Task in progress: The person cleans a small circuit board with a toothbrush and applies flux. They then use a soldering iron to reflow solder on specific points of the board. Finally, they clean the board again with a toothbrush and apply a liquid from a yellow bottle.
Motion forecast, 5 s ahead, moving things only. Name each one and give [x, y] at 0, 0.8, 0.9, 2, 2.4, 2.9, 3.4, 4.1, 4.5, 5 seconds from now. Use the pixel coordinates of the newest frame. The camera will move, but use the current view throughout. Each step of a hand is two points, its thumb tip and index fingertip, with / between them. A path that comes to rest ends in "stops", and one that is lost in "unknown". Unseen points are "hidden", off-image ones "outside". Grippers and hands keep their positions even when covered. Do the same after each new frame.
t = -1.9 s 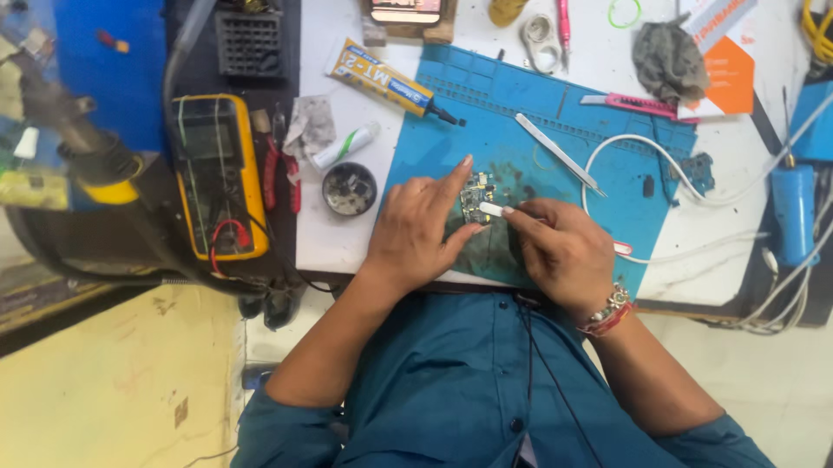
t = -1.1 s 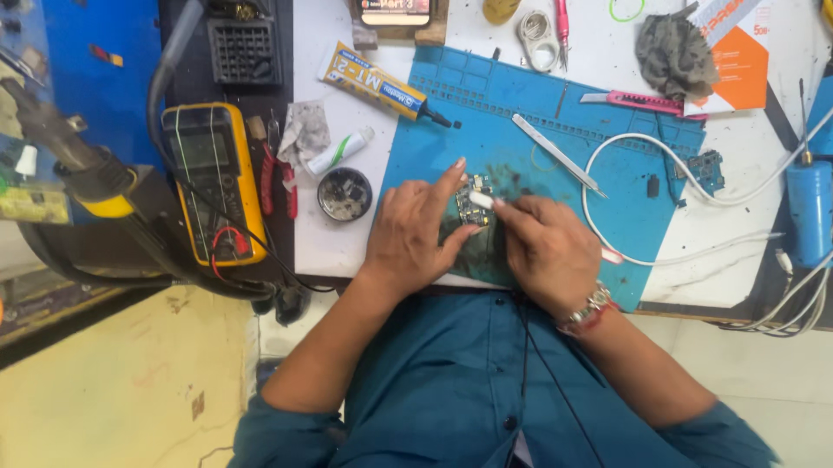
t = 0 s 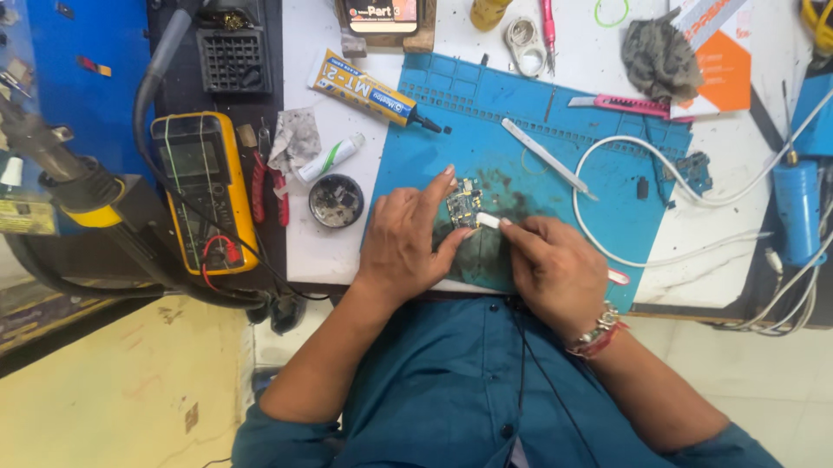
red and white toothbrush: [551, 248] [533, 232] [540, 247] [529, 234] [558, 263] [554, 251] [543, 226] [529, 211] [627, 166] [623, 165]
pink utility knife: [626, 104] [626, 104] [626, 104] [626, 104] [626, 104] [626, 104] [626, 104] [626, 104] [626, 104] [603, 98]
left hand: [468, 232]/[450, 165] [466, 230]/[448, 165] [466, 231]/[449, 168] [465, 232]/[448, 173] [467, 236]/[449, 173] [468, 239]/[448, 175] [467, 236]/[450, 174] [464, 235]/[451, 174] [469, 234]/[446, 174] [474, 238]/[435, 175]
right hand: [511, 240]/[501, 222] [497, 229]/[487, 211] [500, 238]/[487, 218] [496, 236]/[484, 214] [518, 259]/[506, 240] [506, 244]/[500, 226] [494, 228]/[483, 214] [480, 232]/[456, 220] [608, 146]/[601, 139] [627, 98]/[617, 86]

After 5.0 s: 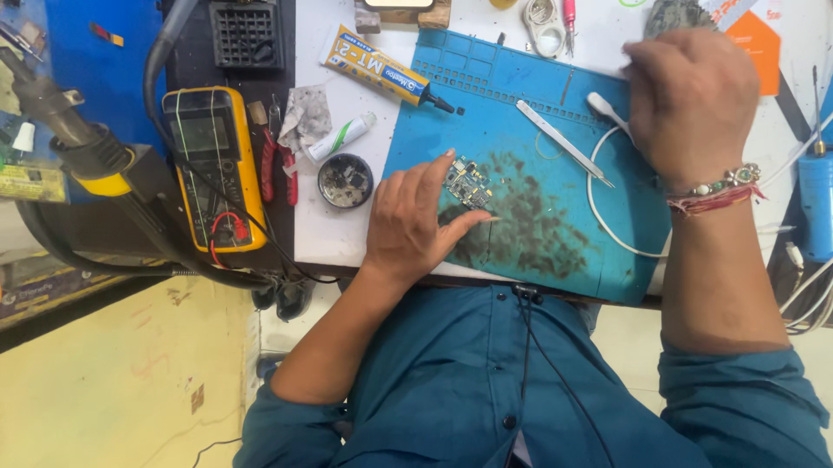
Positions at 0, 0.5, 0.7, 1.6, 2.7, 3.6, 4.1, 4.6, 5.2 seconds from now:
pink utility knife: [622, 74] [574, 167] [553, 208] [545, 209] stops
left hand: [484, 219]/[447, 152] [477, 218]/[471, 181] [480, 217]/[471, 185] stops
right hand: [647, 77]/[637, 63] [512, 200]/[509, 189] [502, 197]/[502, 188] stops

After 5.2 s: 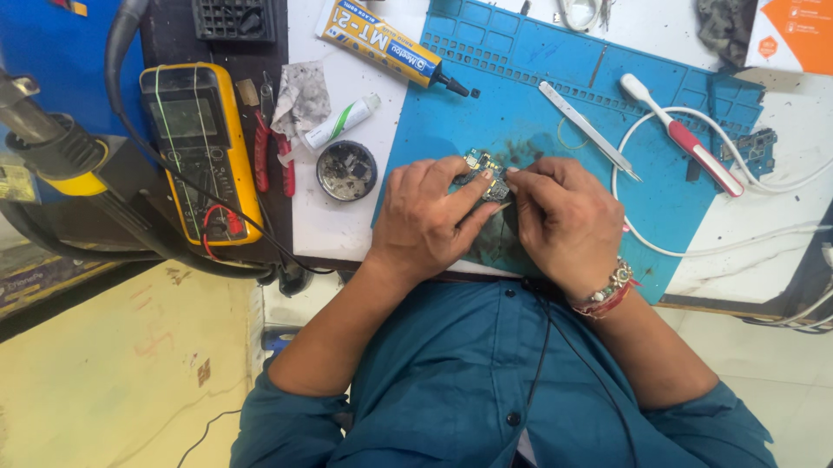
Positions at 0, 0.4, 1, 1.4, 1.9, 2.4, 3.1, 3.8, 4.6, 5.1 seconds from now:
pink utility knife: [568, 203] [578, 195] [598, 182] [611, 172] [625, 164] [598, 162] stops
small white and green flux tube: [341, 122] [341, 122] [341, 122] [341, 122] [349, 113] [355, 105] [454, 153] [471, 161] stops
silver metal tweezers: [588, 130] [588, 130] [588, 130] [588, 130] [588, 130] [588, 112] [652, 211] [618, 204] stops
left hand: [495, 209]/[487, 175] [495, 210]/[484, 173] [474, 209]/[464, 205] [484, 210]/[472, 206] [398, 133]/[371, 99] [362, 112]/[346, 92] [461, 157]/[450, 133] [469, 160]/[462, 138] stops
right hand: [513, 187]/[511, 178] [523, 190]/[520, 179] [545, 196]/[538, 183] [558, 165]/[545, 145] [546, 166]/[545, 151] [592, 128]/[605, 123] [562, 198]/[580, 182] [523, 188]/[542, 167] [522, 186]/[543, 172] [525, 185]/[547, 173]

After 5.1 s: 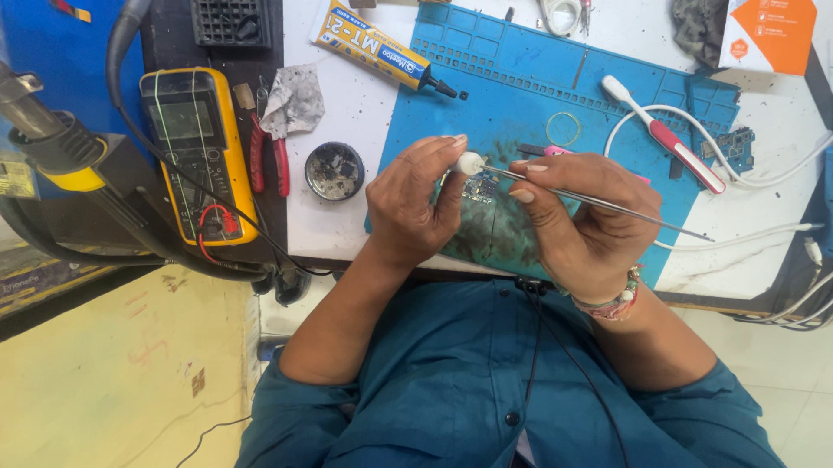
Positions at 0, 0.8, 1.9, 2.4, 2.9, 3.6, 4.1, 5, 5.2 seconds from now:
small circuit board: [479, 187] [479, 187] [487, 173] [486, 172] [485, 172] [485, 172] [485, 172] [498, 174] [550, 169]
small white and green flux tube: [467, 164] [399, 116] [373, 130] stops
silver metal tweezers: [595, 203] [618, 162] [554, 226] [555, 226] [554, 226] [554, 227] [549, 227] [552, 226] [561, 222]
left hand: [464, 166]/[458, 142] [395, 138]/[388, 94] [486, 204]/[471, 153] [487, 204]/[471, 152] [486, 204]/[471, 154] [486, 205]/[471, 153] [486, 204]/[471, 154] [486, 201]/[473, 151] [501, 194]/[494, 141]
right hand: [516, 185]/[535, 174] [604, 165]/[589, 159] [526, 214]/[529, 201] [526, 213]/[531, 202] [527, 212]/[530, 202] [527, 214]/[530, 204] [523, 213]/[528, 203] [527, 210]/[528, 198] [545, 206]/[545, 193]

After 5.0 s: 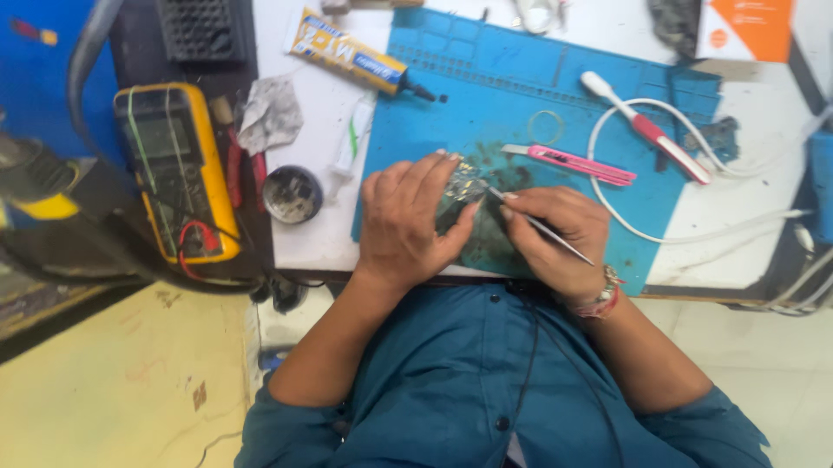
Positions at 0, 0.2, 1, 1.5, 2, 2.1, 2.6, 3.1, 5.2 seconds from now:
small circuit board: [465, 183] [482, 173] [510, 144] [494, 152] [484, 148] [483, 149] hidden hidden [456, 146]
silver metal tweezers: [539, 226] [548, 222] [630, 124] [610, 194] stops
black-handled soldering iron: [99, 23] [99, 23] [99, 23] [99, 23] [99, 23] [99, 23] [99, 23] outside [548, 231]
left hand: [468, 206]/[451, 156] [483, 198]/[472, 146] [519, 175]/[498, 115] [503, 176]/[480, 121] [487, 175]/[475, 119] [488, 178]/[477, 121] [470, 185]/[464, 140] [460, 178]/[451, 140] [462, 195]/[465, 167]
right hand: [510, 213]/[510, 201] [528, 208]/[527, 195] [661, 176]/[770, 115] outside [802, 5]/outside outside [157, 40]/outside outside [508, 207]/[520, 195]

